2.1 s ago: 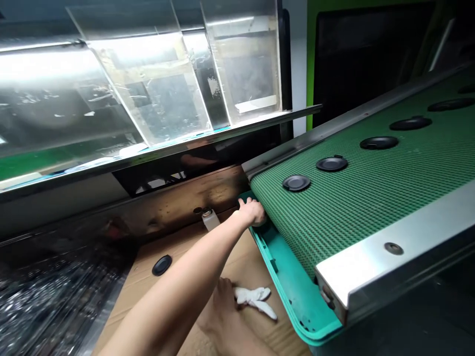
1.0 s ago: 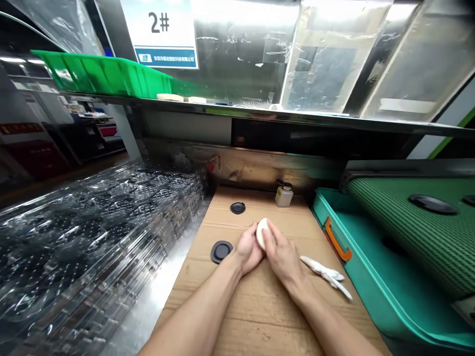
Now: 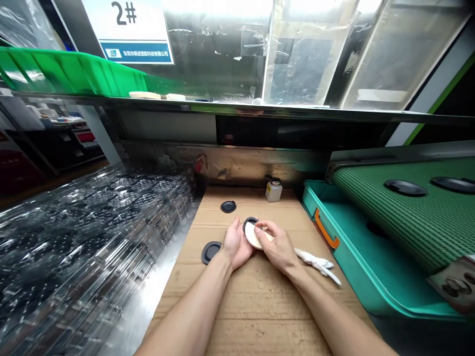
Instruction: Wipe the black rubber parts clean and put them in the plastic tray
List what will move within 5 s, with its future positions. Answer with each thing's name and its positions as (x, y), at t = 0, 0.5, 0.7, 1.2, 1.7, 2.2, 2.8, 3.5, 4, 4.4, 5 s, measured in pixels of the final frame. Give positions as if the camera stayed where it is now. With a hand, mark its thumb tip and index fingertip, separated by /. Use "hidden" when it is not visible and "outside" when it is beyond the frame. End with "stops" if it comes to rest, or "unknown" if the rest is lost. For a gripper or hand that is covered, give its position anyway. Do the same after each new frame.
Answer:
round white sponge pad: (253, 235) (249, 238) (259, 225) (262, 220) (257, 230) (264, 225) (264, 242) (265, 245) (255, 232) (255, 224) (272, 221)
round black rubber cap: (250, 225) (246, 228) (253, 228) (255, 229) (254, 240) (250, 230) (252, 232) (255, 234) (249, 235) (250, 231) (249, 231)
left hand: (243, 216)/(257, 218) (247, 220)/(257, 218) (250, 219)/(258, 215) (251, 220)/(262, 219) (252, 218)/(265, 221) (242, 214)/(254, 214) (246, 214)/(260, 219) (250, 215)/(263, 219) (248, 215)/(261, 218) (246, 216)/(259, 218) (243, 218)/(254, 215)
right hand: (259, 229)/(256, 227) (256, 231)/(253, 220) (261, 227)/(263, 216) (266, 224)/(268, 214) (263, 225)/(260, 216) (268, 221)/(264, 215) (260, 235)/(256, 234) (261, 237)/(256, 238) (260, 227)/(257, 219) (257, 228)/(256, 217) (279, 217)/(277, 210)

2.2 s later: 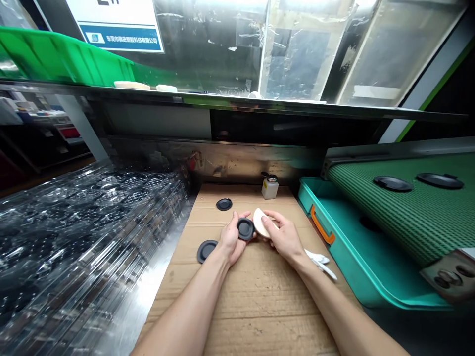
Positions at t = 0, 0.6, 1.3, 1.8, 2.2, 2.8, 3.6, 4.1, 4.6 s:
round white sponge pad: (260, 222) (260, 240) (261, 243) (251, 231) (251, 222) (268, 218) (266, 215) (261, 220) (254, 225)
round black rubber cap: (246, 228) (248, 230) (251, 232) (245, 233) (246, 230) (245, 229) (267, 236) (253, 227) hidden
left hand: (237, 212)/(249, 212) (242, 212)/(256, 216) (245, 213)/(259, 217) (244, 213)/(258, 216) (242, 214)/(255, 216) (238, 216)/(250, 213) (280, 246)/(263, 205) (247, 217)/(252, 213) (249, 220)/(258, 218)
right hand: (264, 218)/(260, 213) (257, 233)/(253, 232) (258, 235)/(252, 236) (257, 225)/(253, 217) (253, 225)/(251, 215) (275, 215)/(273, 207) (270, 217)/(269, 213) (264, 220)/(265, 210) (257, 227)/(259, 212)

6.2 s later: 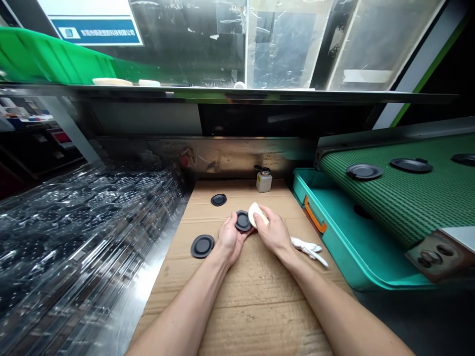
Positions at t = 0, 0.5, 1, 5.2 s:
round white sponge pad: (256, 215) (243, 228) stops
round black rubber cap: (243, 221) (217, 198) (215, 199) (207, 200)
left hand: (236, 211)/(244, 211) (219, 191)/(219, 194) (232, 186)/(222, 189) unknown
right hand: (255, 216)/(255, 206) (245, 227)/(241, 219) (247, 226)/(245, 223) (244, 229)/(243, 221)

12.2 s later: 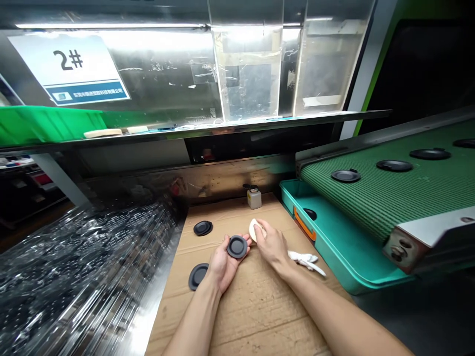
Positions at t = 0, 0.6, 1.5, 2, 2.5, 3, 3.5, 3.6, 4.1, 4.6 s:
round white sponge pad: (254, 229) (241, 257) (257, 230) (252, 241) (243, 247) (242, 249) (244, 248) (246, 242) (238, 245) (236, 249)
right hand: (257, 225)/(256, 220) (240, 250)/(237, 249) (258, 222)/(256, 221) (253, 232)/(249, 231) (244, 243)/(241, 238) (242, 245)/(241, 241) (246, 241)/(243, 239) (249, 238)/(247, 237) (242, 238)/(240, 227) (241, 243)/(241, 229)

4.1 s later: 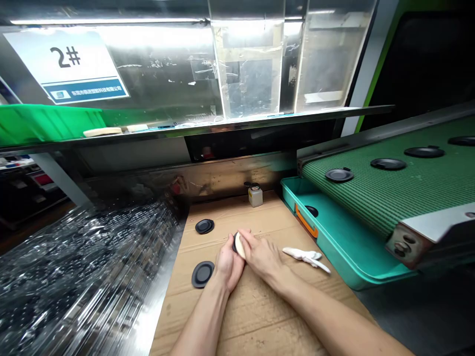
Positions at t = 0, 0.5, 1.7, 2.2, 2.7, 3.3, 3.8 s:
round white sponge pad: (240, 244) (237, 248) (254, 228) (240, 244) (241, 245) (251, 236) (250, 240)
round black rubber cap: (235, 242) hidden (252, 247) (242, 245) (234, 244) (225, 243) (229, 247)
left hand: (234, 234)/(245, 230) (236, 236)/(245, 233) (266, 254)/(239, 220) (234, 234)/(237, 227) (228, 234)/(239, 230) (217, 232)/(227, 231) (225, 235)/(236, 237)
right hand: (244, 237)/(242, 226) (242, 242)/(242, 228) (257, 228)/(262, 237) (242, 237)/(239, 228) (242, 241)/(239, 229) (254, 233)/(252, 223) (253, 237)/(250, 227)

